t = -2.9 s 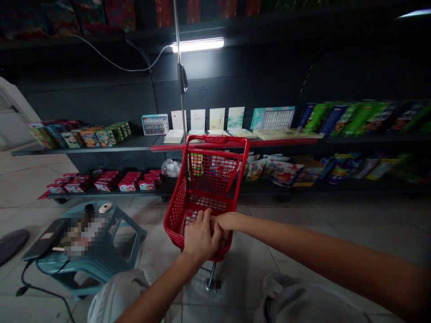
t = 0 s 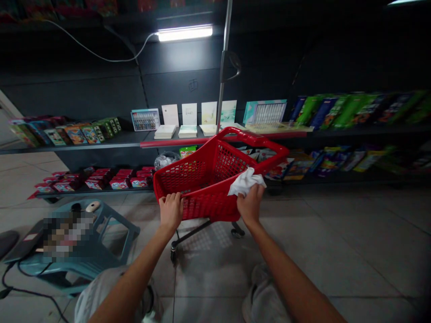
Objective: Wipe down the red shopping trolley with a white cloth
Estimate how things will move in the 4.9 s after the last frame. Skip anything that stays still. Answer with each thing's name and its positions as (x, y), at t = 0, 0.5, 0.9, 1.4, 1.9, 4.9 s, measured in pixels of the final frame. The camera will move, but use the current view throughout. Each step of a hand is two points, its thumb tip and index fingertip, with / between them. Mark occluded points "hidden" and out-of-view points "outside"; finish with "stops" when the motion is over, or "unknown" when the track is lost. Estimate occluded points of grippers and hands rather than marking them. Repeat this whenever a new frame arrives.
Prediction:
white cloth: (245, 183) (211, 196) (196, 203) (243, 195) (197, 210) hidden
left hand: (183, 199)/(182, 199) (188, 200)/(184, 199) (182, 196)/(181, 200) (175, 196)/(176, 201) (177, 198)/(177, 202) (183, 201)/(181, 184)
right hand: (240, 192)/(245, 182) (211, 197)/(212, 195) (198, 212)/(190, 207) (245, 198)/(250, 195) (185, 214)/(188, 209) unknown

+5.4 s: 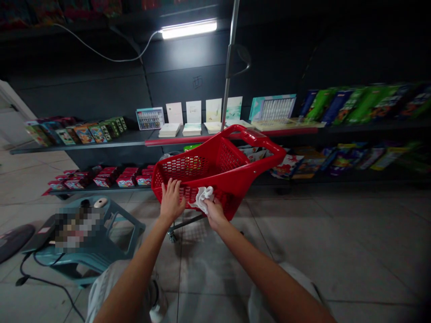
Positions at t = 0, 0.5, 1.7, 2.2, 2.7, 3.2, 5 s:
red shopping trolley: (211, 176) (211, 177) (211, 183) (205, 180) (204, 178) (203, 178) (186, 190)
white cloth: (203, 197) (265, 180) (248, 175) (222, 177) (218, 196) hidden (277, 146)
left hand: (183, 196)/(181, 182) (183, 194)/(182, 184) (184, 190)/(183, 175) (207, 201)/(207, 185) (211, 203)/(202, 181) (200, 201)/(194, 181) (141, 197)/(140, 185)
right hand: (204, 197)/(207, 193) (267, 182)/(273, 179) (248, 180)/(249, 171) (219, 189)/(216, 184) (218, 188)/(214, 180) unknown

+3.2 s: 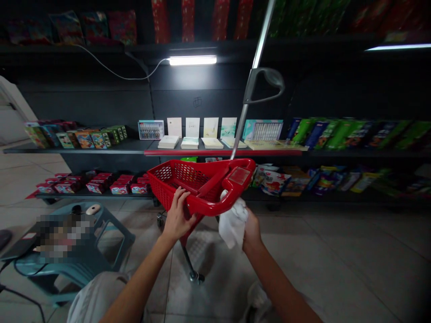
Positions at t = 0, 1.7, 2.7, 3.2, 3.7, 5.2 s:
red shopping trolley: (199, 190) (182, 200) (184, 198) (184, 197) (183, 194) (180, 194)
white cloth: hidden (263, 167) (242, 161) (229, 176) (219, 193) (235, 187)
left hand: (194, 212)/(190, 192) (139, 205)/(139, 193) (153, 202)/(162, 188) (188, 212)/(192, 195) (158, 202)/(167, 192) (159, 198)/(159, 186)

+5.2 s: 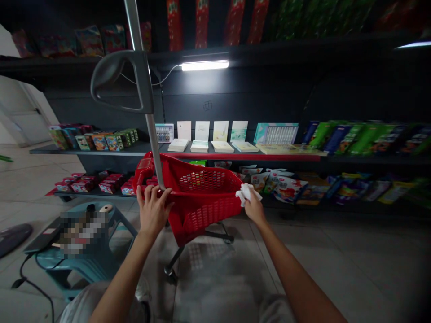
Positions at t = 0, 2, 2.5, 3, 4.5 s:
red shopping trolley: (192, 197) (199, 197) (198, 197) (196, 195) (201, 197)
white cloth: (247, 193) hidden hidden hidden (245, 213)

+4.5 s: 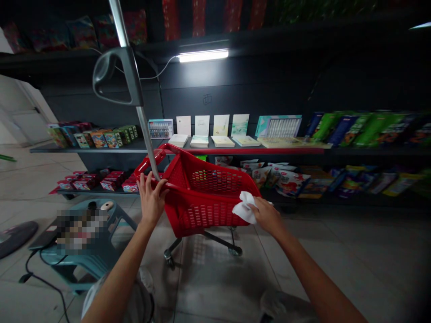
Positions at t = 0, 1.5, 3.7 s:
red shopping trolley: (201, 193) (192, 193) hidden
white cloth: (245, 207) (222, 237) (235, 237)
left hand: (166, 189)/(166, 180) (201, 206)/(172, 201) unknown
right hand: (249, 203)/(247, 201) (229, 233)/(221, 223) (237, 232)/(237, 235)

